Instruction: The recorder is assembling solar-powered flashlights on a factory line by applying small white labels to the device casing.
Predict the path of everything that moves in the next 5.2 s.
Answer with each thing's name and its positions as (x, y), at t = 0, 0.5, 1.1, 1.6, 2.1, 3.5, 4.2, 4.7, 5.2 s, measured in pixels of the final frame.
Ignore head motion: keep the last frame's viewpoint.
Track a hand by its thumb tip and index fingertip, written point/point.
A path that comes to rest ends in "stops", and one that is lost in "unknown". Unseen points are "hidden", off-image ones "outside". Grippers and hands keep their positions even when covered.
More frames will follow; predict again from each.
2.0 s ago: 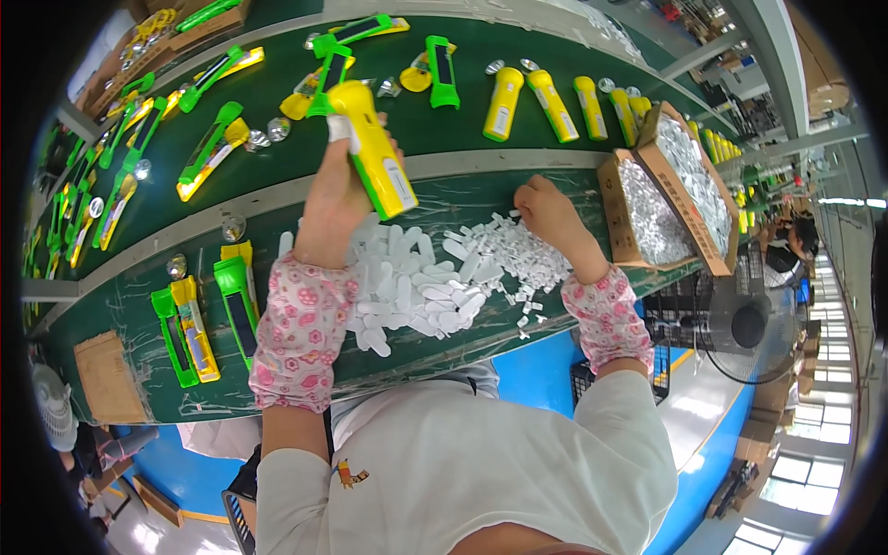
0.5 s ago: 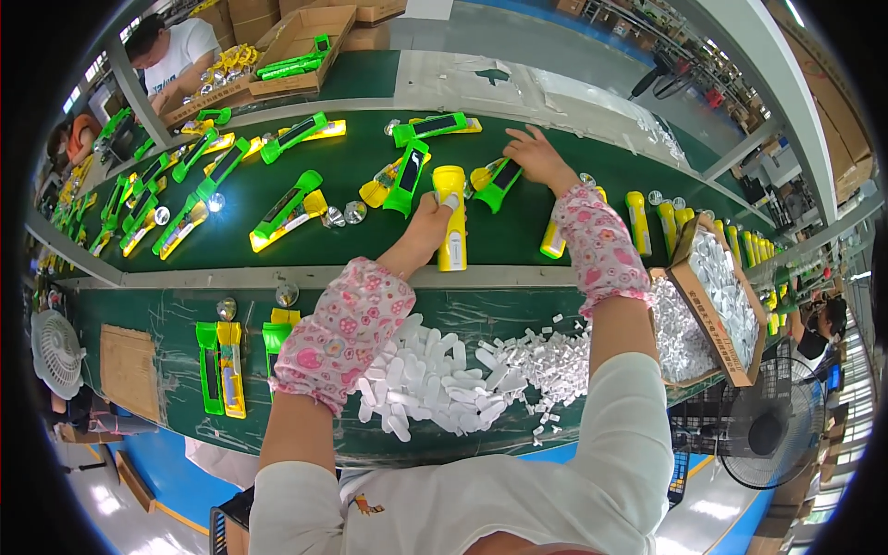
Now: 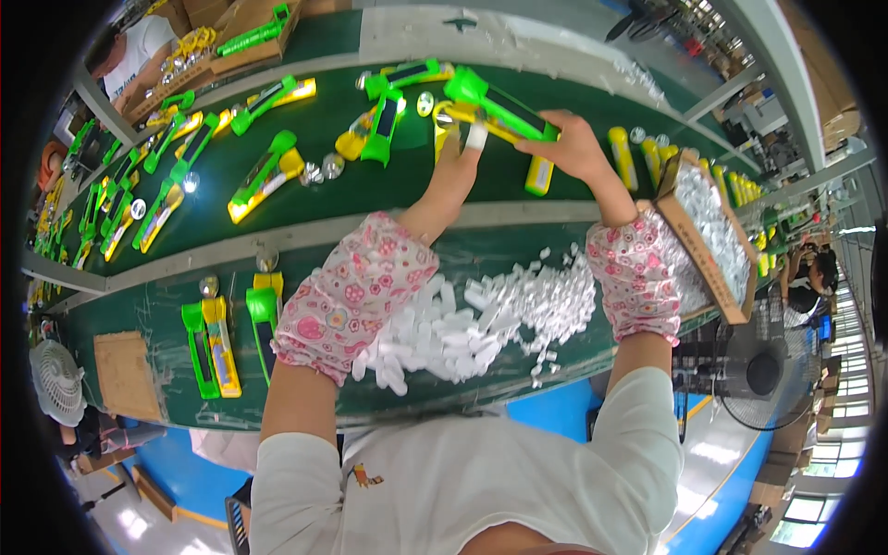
yellow and green solar flashlight: (445, 136) (478, 149) stops
yellow and green solar flashlight: (497, 110) (400, 158) (457, 203) (450, 188) (412, 190) (405, 202) (439, 201) (455, 219) (367, 179)
white oval label: hidden (477, 294) (463, 248) (445, 191) (388, 200) (393, 185) hidden hidden hidden
left hand: (483, 136)/(474, 139) (379, 154)/(402, 144) (431, 199)/(464, 175) (430, 187)/(453, 169) (375, 173)/(390, 163) (385, 176)/(421, 190) (429, 188)/(440, 176) (455, 210)/(455, 189) (362, 160)/(376, 152)
right hand: (524, 149)/(540, 125) (484, 301)/(479, 283) (466, 212)/(457, 203) (462, 213)/(474, 152) (463, 214)/(452, 194) (481, 265)/(480, 218) (526, 242)/(518, 237) (470, 199)/(472, 191) (444, 117)/(424, 94)

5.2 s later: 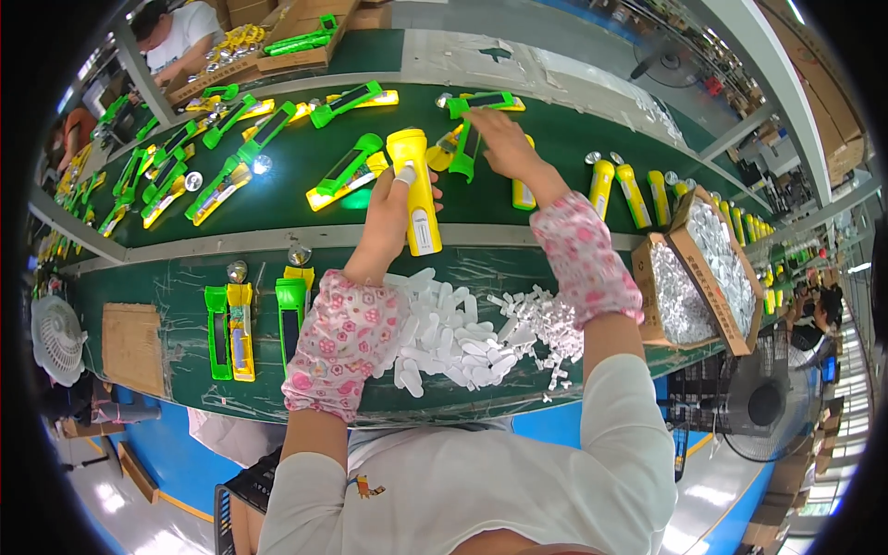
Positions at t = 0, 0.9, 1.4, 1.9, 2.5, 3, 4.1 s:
yellow and green solar flashlight: (413, 190) (477, 171) (509, 163) stops
yellow and green solar flashlight: (459, 147) (482, 158) (446, 185) (468, 186) (474, 198) stops
white oval label: hidden hidden hidden (510, 222) (500, 210) (499, 201) (492, 203)
left hand: (411, 171)/(423, 167) (460, 160)/(487, 161) (424, 164)/(448, 154) (431, 173)/(474, 159) (449, 184)/(481, 171) (479, 206)/(485, 178) (486, 211)/(481, 182)
right hand: (485, 143)/(470, 120) (504, 185)/(513, 139) (472, 306)/(457, 286) (518, 228)/(508, 202) (518, 216)/(512, 200) (506, 211)/(507, 189) (497, 220)/(506, 180)

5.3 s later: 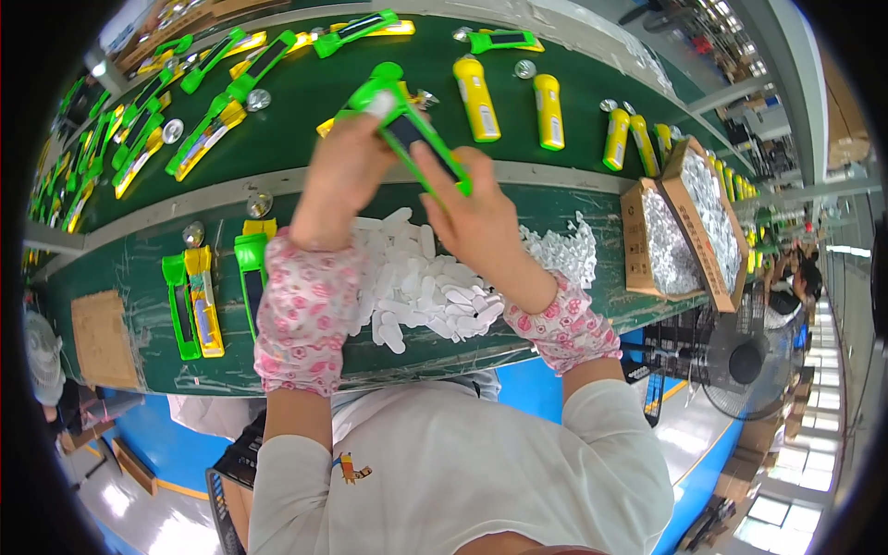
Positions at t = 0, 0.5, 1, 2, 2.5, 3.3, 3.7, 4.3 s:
yellow and green solar flashlight: (408, 132) (443, 140) (394, 134) (447, 146) (312, 108) (349, 99) stops
yellow and green solar flashlight: (502, 42) (502, 42) (502, 42) (502, 42) (501, 54) (424, 90) (406, 123) (476, 161)
white oval label: hidden hidden hidden hidden hidden hidden (454, 240) (475, 149)
left hand: (399, 121)/(406, 114) (418, 119)/(434, 109) (417, 141)/(387, 116) (443, 147)/(435, 111) (317, 92)/(313, 93) (398, 88)/(438, 91) (376, 95)/(409, 92) (446, 140)/(477, 123)
right hand: (429, 201)/(419, 149) (453, 203)/(468, 149) (564, 214)/(571, 207) (459, 134)/(473, 120) (528, 55)/(518, 37) (443, 137)/(464, 94) (462, 253)/(461, 236) (472, 161)/(468, 141)

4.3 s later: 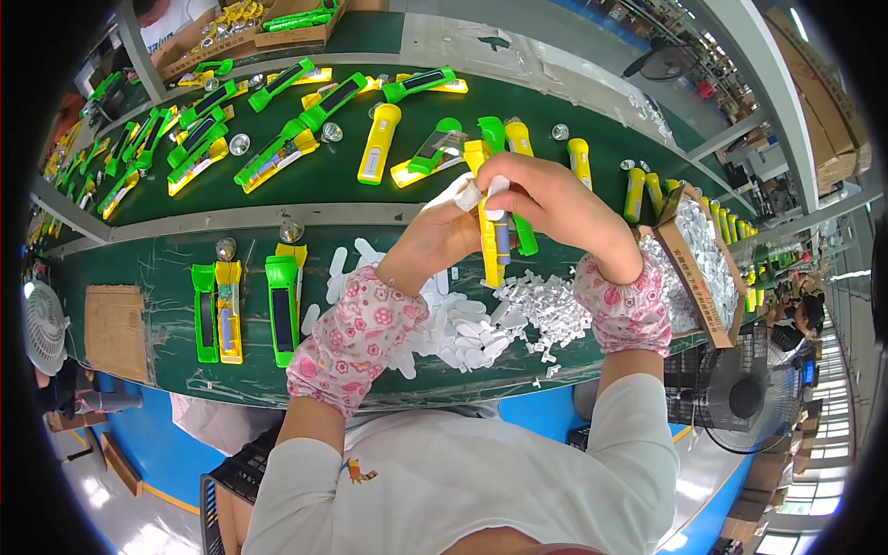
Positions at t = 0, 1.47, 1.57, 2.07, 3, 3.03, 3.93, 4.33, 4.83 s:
yellow and green solar flashlight: (497, 205) (433, 184) (441, 187) (499, 193) (491, 209) (490, 207) (516, 187) (532, 163) (542, 158)
yellow and green solar flashlight: (430, 151) (430, 151) (430, 151) (430, 151) (430, 151) (430, 151) (430, 151) (471, 153) (456, 179)
white oval label: (497, 194) (431, 182) (435, 180) (455, 173) hidden hidden hidden hidden hidden
left hand: (474, 186)/(500, 174) (419, 166)/(445, 154) (428, 157)/(449, 155) (433, 166)/(457, 169) (476, 194)/(481, 184) (478, 198)/(481, 184) (497, 168)/(503, 165) (465, 172)/(446, 143) (452, 170)/(443, 162)
right hand: (494, 204)/(492, 188) (470, 223)/(468, 179) (465, 227)/(467, 182) (473, 236)/(478, 194) (498, 206)/(499, 197) (495, 206)/(496, 196) (486, 216)/(512, 163) (510, 177)/(534, 153) (487, 163)/(490, 149)

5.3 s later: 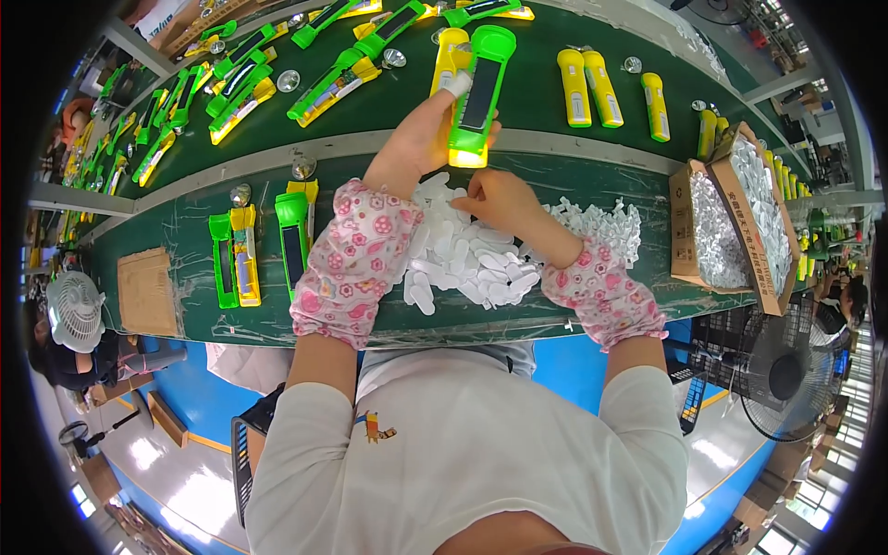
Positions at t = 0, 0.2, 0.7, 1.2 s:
yellow and green solar flashlight: (477, 94) (476, 88) (494, 113) (504, 120)
left hand: (457, 81)/(484, 95) (456, 77)/(485, 80) (460, 84)/(508, 84) (490, 102)/(516, 99)
right hand: (461, 207)/(479, 204) (479, 210)/(486, 202) (509, 119)/(499, 112) (512, 127)/(528, 89)

